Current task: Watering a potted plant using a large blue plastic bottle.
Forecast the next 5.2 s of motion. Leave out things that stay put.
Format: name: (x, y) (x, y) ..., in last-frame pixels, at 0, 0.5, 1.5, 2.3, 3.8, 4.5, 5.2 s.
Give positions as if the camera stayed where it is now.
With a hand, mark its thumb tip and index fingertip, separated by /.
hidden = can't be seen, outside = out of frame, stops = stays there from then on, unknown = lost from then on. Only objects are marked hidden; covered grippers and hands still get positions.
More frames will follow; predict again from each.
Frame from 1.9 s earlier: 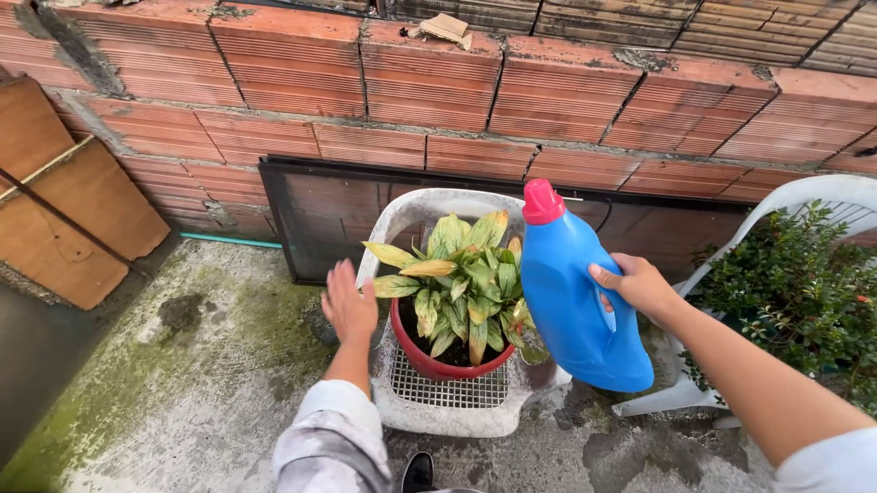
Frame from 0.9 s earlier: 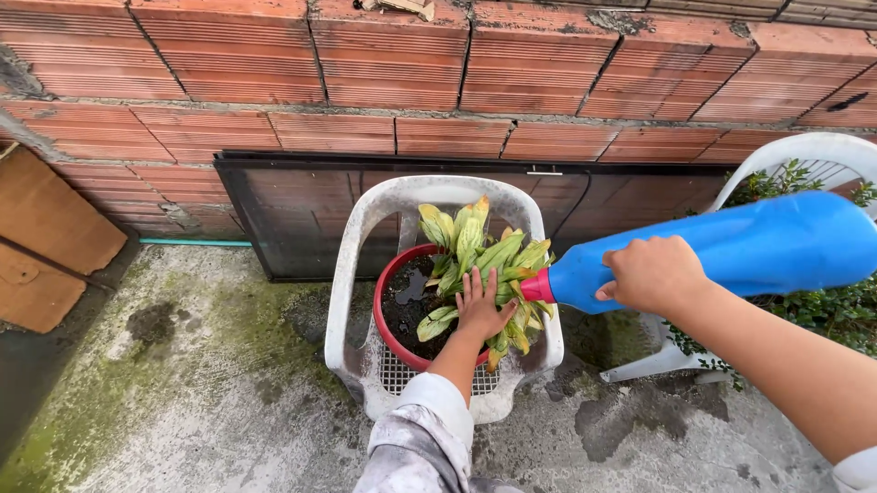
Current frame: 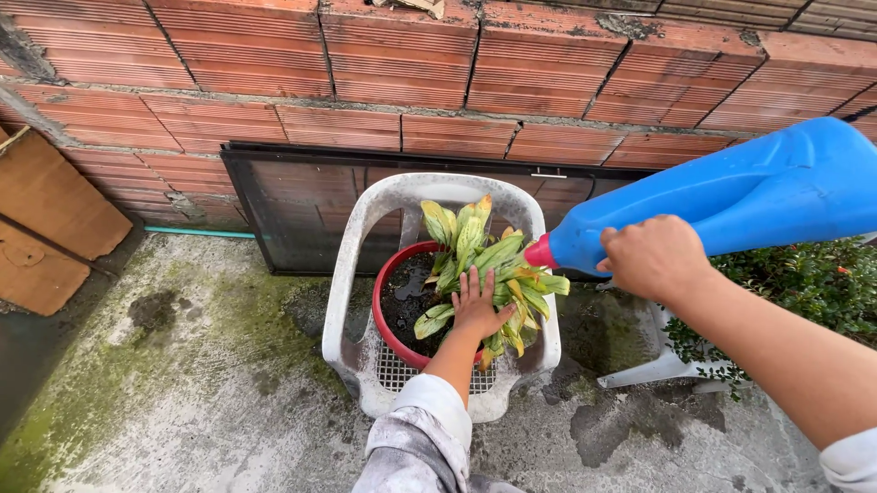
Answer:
large blue plastic bottle with pink cap: (719, 200) (660, 262) (654, 401) (696, 378) (695, 386) (658, 392) (653, 384)
left hand: (516, 306)/(489, 267) (445, 281)/(436, 259) (619, 435)/(606, 378) (633, 402)/(637, 366) (638, 406)/(644, 379) (609, 412)/(600, 373) (608, 391)/(590, 327)
right hand: (599, 269)/(622, 249) (566, 287)/(593, 261) (621, 349)/(634, 357) (610, 383)/(621, 316) (611, 408)/(611, 329) (596, 404)/(608, 325) (642, 369)/(655, 319)

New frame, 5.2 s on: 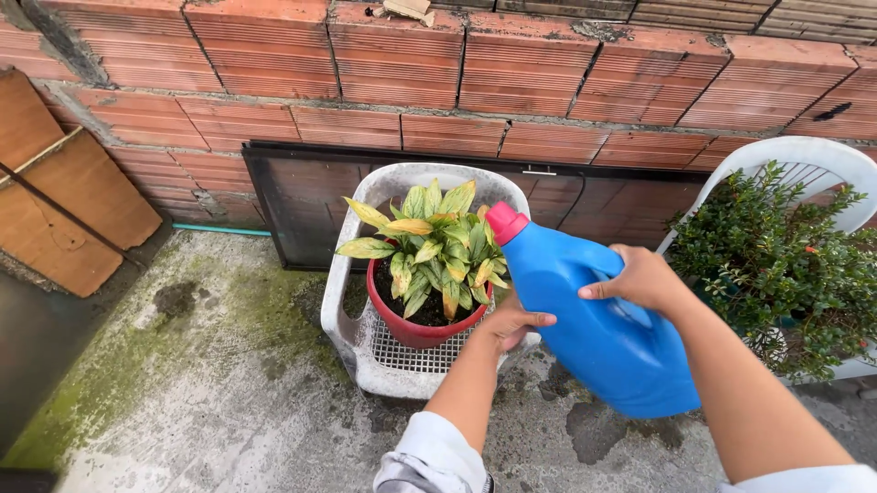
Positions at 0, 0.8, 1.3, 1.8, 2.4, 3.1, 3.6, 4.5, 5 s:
large blue plastic bottle with pink cap: (596, 318) (634, 271) (664, 270) (642, 253) (573, 252) (641, 304) (672, 292) (588, 262) (578, 287)
left hand: (555, 322)/(548, 277) (566, 284)/(570, 263) (585, 279)/(596, 269) (566, 266)/(570, 251) (511, 277)/(514, 260) (570, 318)/(578, 306) (591, 293)/(600, 284) (523, 276)/(524, 261) (556, 291)/(527, 243)
right hand: (582, 300)/(600, 264) (563, 276)/(582, 209) (580, 265)/(600, 206) (560, 252)/(573, 195) (502, 264)/(502, 213) (565, 302)/(570, 250) (587, 277)/(607, 226) (516, 262)/(531, 209) (573, 289)/(614, 244)

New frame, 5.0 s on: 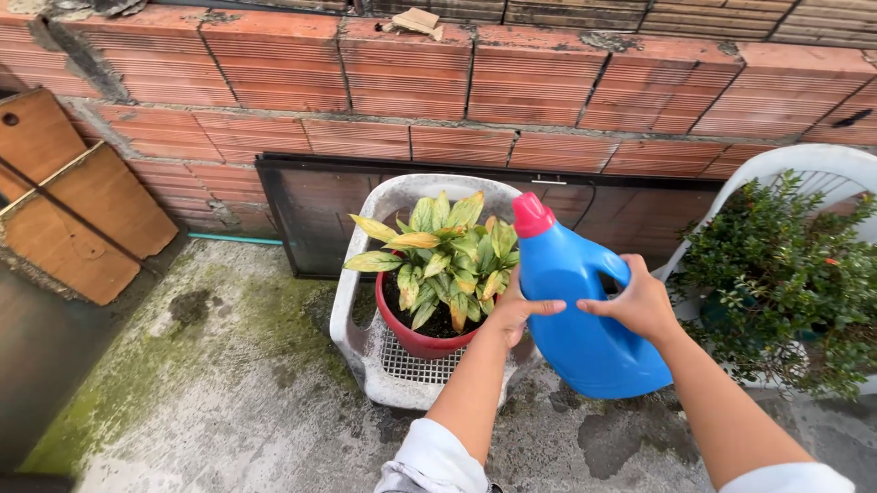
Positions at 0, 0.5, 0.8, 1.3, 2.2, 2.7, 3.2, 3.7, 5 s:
large blue plastic bottle with pink cap: (585, 304) (648, 331) (680, 335) (678, 309) (584, 274) (644, 307) (678, 340) (599, 322) (626, 281)
left hand: (562, 308)/(533, 258) (607, 332)/(602, 307) (619, 334)/(626, 323) (609, 312)/(625, 306) (533, 290)/(542, 287) (586, 319)/(598, 314) (624, 342)/(614, 328) (587, 327)/(545, 280) (556, 294)/(549, 275)
right hand: (580, 306)/(622, 259) (615, 313)/(654, 261) (615, 314)/(648, 262) (598, 292)/(623, 240) (509, 278)/(519, 223) (566, 302)/(576, 245) (617, 322)/(646, 260) (596, 326)/(638, 283) (549, 284)/(564, 228)

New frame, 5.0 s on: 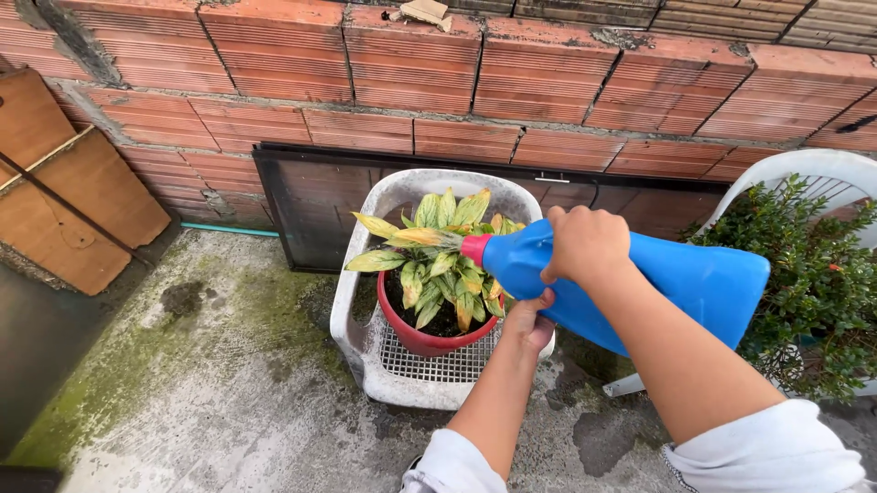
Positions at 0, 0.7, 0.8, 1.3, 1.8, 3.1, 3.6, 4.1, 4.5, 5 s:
large blue plastic bottle with pink cap: (623, 282) (703, 336) (691, 340) (594, 342) (589, 332) (597, 287) (568, 267) (555, 257) (556, 259) (513, 302)
left hand: (553, 293)/(545, 274) (623, 322)/(615, 306) (617, 326)/(606, 304) (546, 337)/(534, 291) (435, 296)/(446, 293) (392, 255)/(430, 262) (390, 256)/(427, 264) (392, 258)/(426, 265) (386, 257)/(426, 264) (385, 255)/(425, 264)
right hand: (548, 285)/(564, 228) (625, 312)/(653, 265) (622, 317)/(654, 268) (592, 333)/(607, 332) (548, 333)/(577, 303) (517, 308)/(529, 282) (496, 285)/(499, 271) (484, 272)/(484, 267) (483, 285)/(488, 264) (514, 307)/(524, 304)

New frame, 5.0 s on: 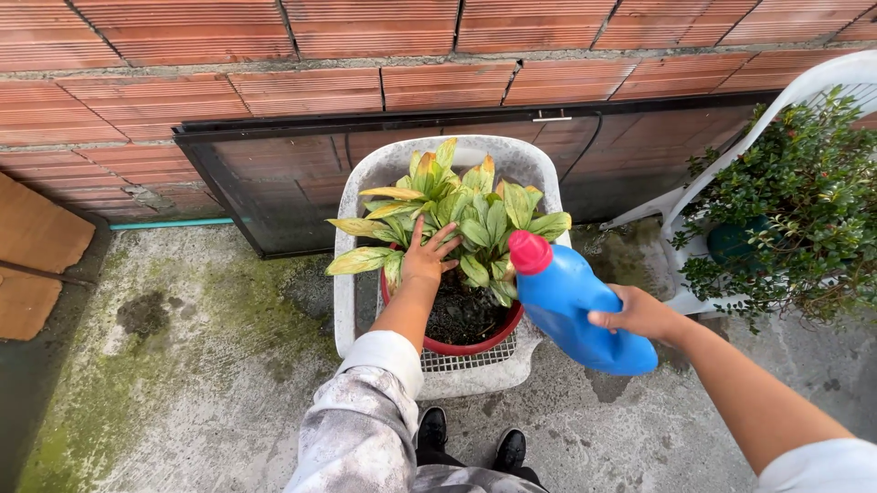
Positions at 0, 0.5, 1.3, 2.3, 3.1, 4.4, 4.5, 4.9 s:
large blue plastic bottle with pink cap: (578, 308) (606, 337) (628, 270) (645, 234) (692, 213) (777, 208) (762, 198) (749, 155)
left hand: (407, 264)/(453, 264) (407, 271)/(454, 261) (407, 272)/(455, 261) (412, 270)/(448, 265) (447, 274)/(460, 271) (522, 298)/(531, 256) (513, 292)/(528, 261) (494, 299)/(524, 268)
right hand: (587, 319)/(588, 306) (581, 319)/(588, 304) (532, 309)/(553, 298) (538, 277)/(557, 273) (583, 209)/(611, 206) (634, 277)/(665, 258) (621, 275)/(651, 258) (600, 244)/(627, 229)

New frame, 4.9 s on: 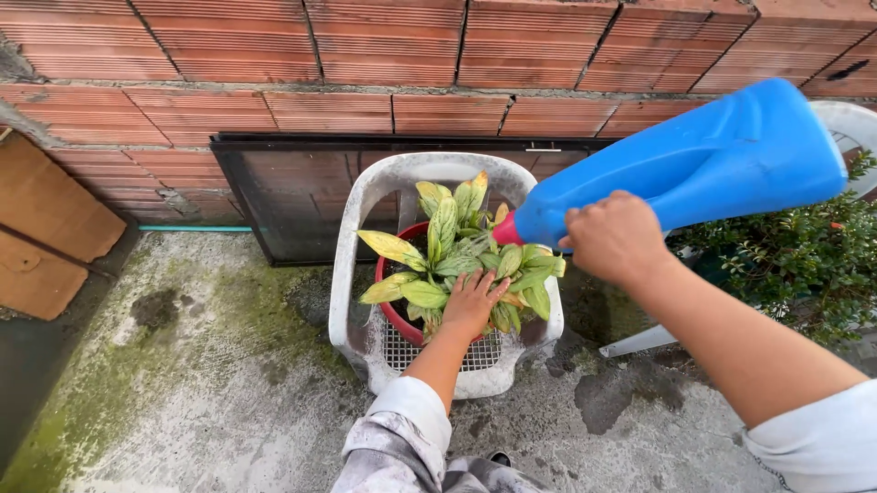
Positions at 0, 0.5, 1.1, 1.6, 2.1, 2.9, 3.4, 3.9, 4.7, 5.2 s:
large blue plastic bottle with pink cap: (685, 170) (747, 177) (683, 195) (620, 279) (726, 263) (706, 138) (673, 154) (600, 124) (636, 88) (567, 219)
left hand: (478, 304)/(507, 277) (477, 305)/(509, 285) (464, 273)/(467, 245) (405, 220)/(404, 211) (512, 304)/(513, 299) (408, 265)/(451, 248) (412, 264)/(453, 250) (431, 280)/(460, 248) (401, 252)/(391, 242) (412, 230)/(410, 217)
right hand: (563, 244)/(587, 233) (614, 251)/(639, 243) (567, 252)/(596, 239) (629, 247)/(639, 268) (619, 263)/(652, 253) (579, 207)/(599, 201) (569, 236)/(582, 230) (520, 215)/(521, 212) (520, 198)/(541, 187) (538, 195)/(556, 181)

